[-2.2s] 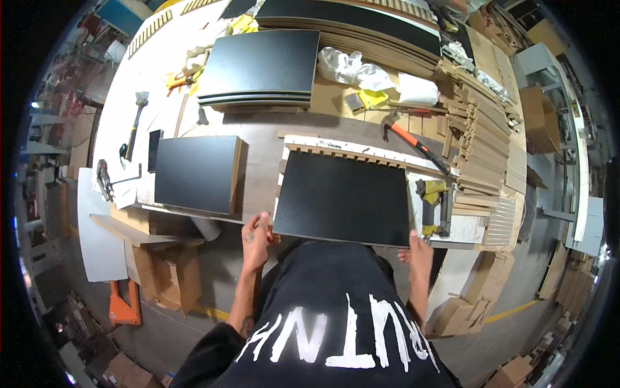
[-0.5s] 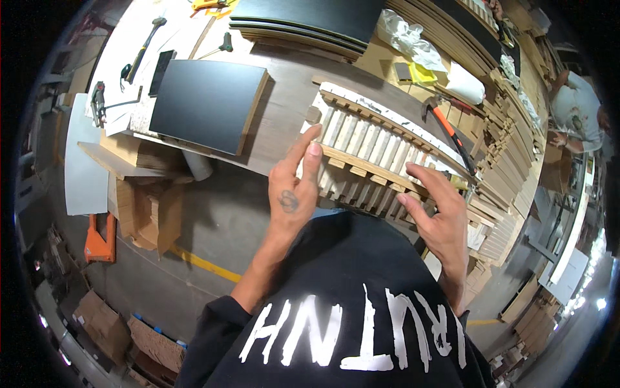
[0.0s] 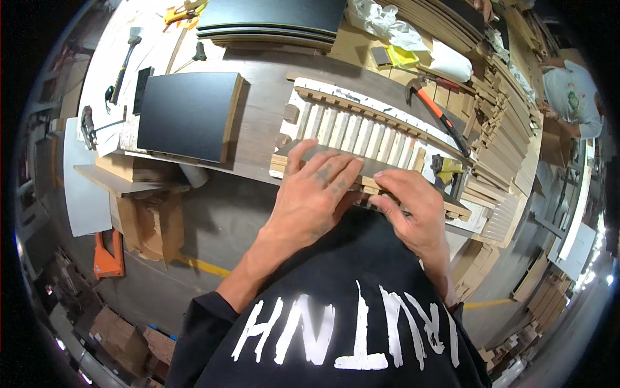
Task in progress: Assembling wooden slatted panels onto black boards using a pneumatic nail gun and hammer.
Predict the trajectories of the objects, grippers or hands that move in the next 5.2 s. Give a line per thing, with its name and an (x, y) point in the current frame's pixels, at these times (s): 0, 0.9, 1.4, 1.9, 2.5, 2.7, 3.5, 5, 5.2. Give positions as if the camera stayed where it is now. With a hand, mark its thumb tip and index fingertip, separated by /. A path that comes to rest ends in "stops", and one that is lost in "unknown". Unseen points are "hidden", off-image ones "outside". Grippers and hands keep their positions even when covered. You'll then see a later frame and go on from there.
black board with wooden slats: (368, 184) (364, 172) (368, 171) (371, 173) (374, 172) (372, 172) (369, 179) (377, 172) (370, 172)
left hand: (352, 196)/(362, 163) (352, 194)/(356, 173) (354, 185)/(358, 163) (350, 176)/(363, 150) (351, 173)/(364, 149) (358, 174)/(360, 152) (352, 181)/(357, 158) (361, 171)/(368, 149) (356, 173)/(363, 152)
right hand: (378, 200)/(383, 180) (378, 196)/(381, 187) (379, 195)/(383, 178) (383, 182)/(386, 172) (387, 179)/(392, 160) (384, 179)/(388, 162) (373, 177)/(376, 168) (390, 167)/(392, 160) (381, 164)/(383, 162)

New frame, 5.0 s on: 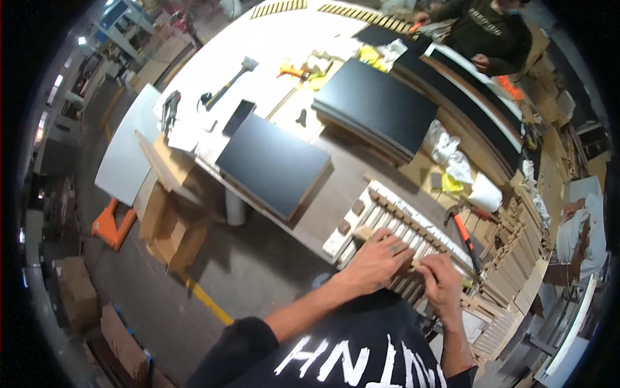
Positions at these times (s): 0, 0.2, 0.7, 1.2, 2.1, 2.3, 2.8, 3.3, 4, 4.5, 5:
black board with wooden slats: (412, 270) (407, 268) (405, 266) (404, 269) (404, 266) (404, 270) (409, 265) (412, 274) (406, 271) (413, 267) (413, 246)
left hand: (401, 266)/(411, 253) (396, 267)/(406, 253) (394, 263)/(408, 247) (394, 265)/(407, 249) (393, 263)/(406, 249) (393, 265)/(407, 252) (397, 261)/(408, 246) (399, 267)/(409, 249) (391, 263)/(390, 243) (371, 236)/(357, 216) (359, 226)/(356, 210)
right hand: (421, 268)/(424, 264) (416, 265)/(417, 264) (413, 274)/(418, 265) (411, 276)/(414, 268) (411, 268)/(414, 262) (412, 278)/(416, 269) (418, 266)/(422, 262) (444, 255)/(446, 251) (467, 269)/(467, 265) (472, 303)/(464, 293) (449, 282)/(451, 279)

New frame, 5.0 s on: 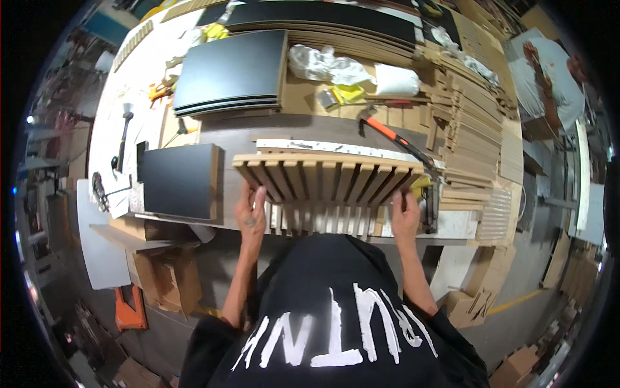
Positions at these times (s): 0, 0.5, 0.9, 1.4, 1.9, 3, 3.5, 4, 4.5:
black board with wooden slats: (327, 178) (310, 187) (322, 191) (321, 191) (319, 191) (317, 192) (319, 189) (317, 193) (321, 196)
claw hammer with orange and black handle: (395, 138) (395, 138) (395, 139) (409, 134) (398, 125) (354, 121) (332, 115) (325, 119) (401, 151)
left hand: (261, 190)/(252, 177) (291, 245)/(297, 249) (318, 162)/(315, 152) (349, 148)/(352, 145) (348, 146)/(347, 142) (291, 147)/(290, 139) (290, 144)/(269, 129) (290, 145)/(274, 126) (317, 150)/(319, 148)
right hand: (394, 194)/(399, 189) (331, 134)/(335, 125) (379, 130)/(380, 118) (401, 130)/(399, 129) (389, 125)/(382, 121) (344, 119)/(337, 116) (318, 117)/(311, 114) (312, 120)/(307, 117) (394, 138)/(391, 131)

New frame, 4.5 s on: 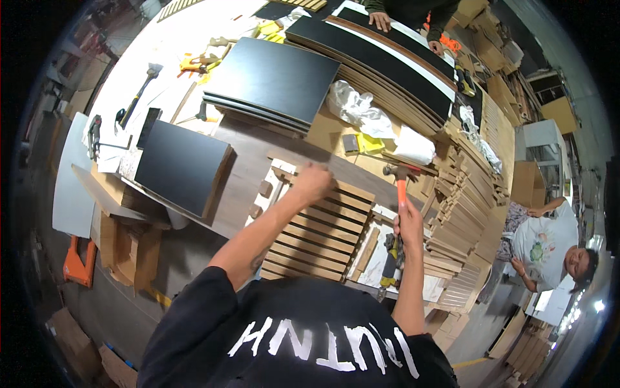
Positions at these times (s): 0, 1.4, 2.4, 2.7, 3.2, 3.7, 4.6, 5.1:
black board with wooden slats: (316, 231) (306, 226) (318, 218) (317, 217) (318, 217) (316, 217) (325, 218) (320, 222)
claw hammer with orange and black handle: (401, 213) (413, 255) (375, 276) (370, 275) (372, 274) (375, 277) (382, 210) (361, 185)
left hand: (327, 187)/(328, 186) (299, 166)/(295, 162) (286, 230)/(283, 217) (285, 229)/(282, 216) (286, 228)/(282, 215) (260, 243)/(263, 235) (274, 273)/(280, 274) (274, 262)/(276, 263)
right hand: (401, 202)/(399, 194) (423, 245)/(416, 250) (377, 270)/(373, 272) (374, 269)/(370, 272) (376, 266)/(370, 269) (382, 271)/(374, 274) (380, 195)/(381, 197) (351, 183)/(345, 167)

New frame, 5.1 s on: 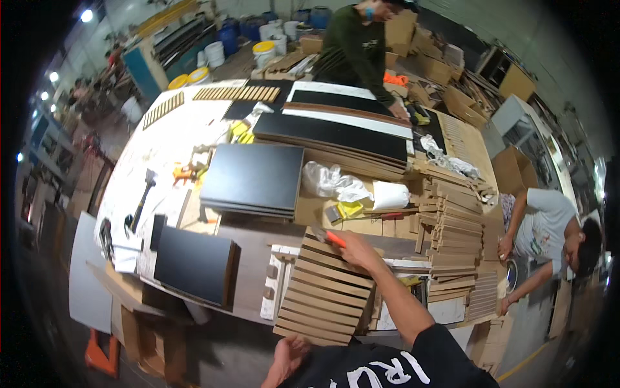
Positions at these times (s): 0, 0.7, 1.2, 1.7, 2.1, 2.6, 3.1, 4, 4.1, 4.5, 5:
claw hammer with orange and black handle: (349, 247) (330, 356) (367, 365) (411, 249) (406, 244) (408, 248) (346, 223) (343, 217) (360, 228) (404, 292) (358, 236)
left hand: (296, 333)/(298, 333) (360, 253)/(357, 250) (361, 263)/(361, 250) (362, 263)/(363, 250) (361, 266)/(360, 254) (361, 265)/(362, 254) (311, 245)/(305, 246) (315, 243)/(309, 241) (314, 245)/(311, 241) (331, 252)/(331, 249) (309, 246)/(305, 239)
right hand: (343, 248)/(334, 236) (339, 343)/(338, 338) (383, 347)/(381, 343) (396, 242)/(399, 245) (379, 236)/(384, 239) (383, 242)/(387, 243) (327, 219)/(333, 224) (328, 213)/(333, 220) (342, 208)/(344, 216) (403, 261)/(399, 271) (333, 234)/(337, 226)

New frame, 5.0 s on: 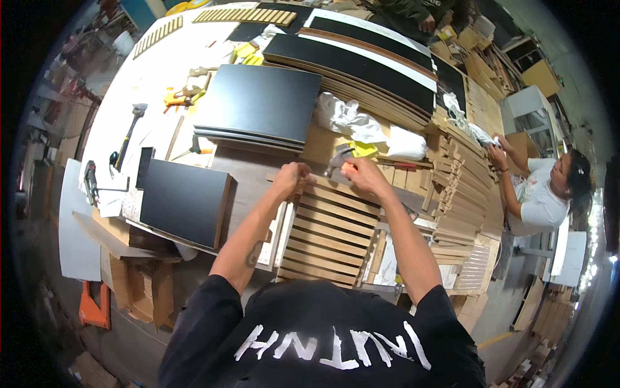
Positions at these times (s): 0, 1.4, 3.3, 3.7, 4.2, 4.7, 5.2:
black board with wooden slats: (329, 234) (328, 233) (333, 228) (332, 227) (330, 226) (317, 232) (326, 227)
claw hammer with orange and black handle: (368, 180) (416, 197) (398, 252) (394, 249) (394, 247) (398, 262) (382, 267)
left hand: (313, 183)/(308, 175) (367, 205)/(368, 200) (310, 195)/(306, 187) unknown
right hand: (343, 174)/(346, 165) (398, 184)/(403, 187) (396, 237)/(389, 238) (395, 235)/(387, 236) (394, 232)/(386, 233) (399, 249)/(392, 250) (385, 255)/(377, 255)

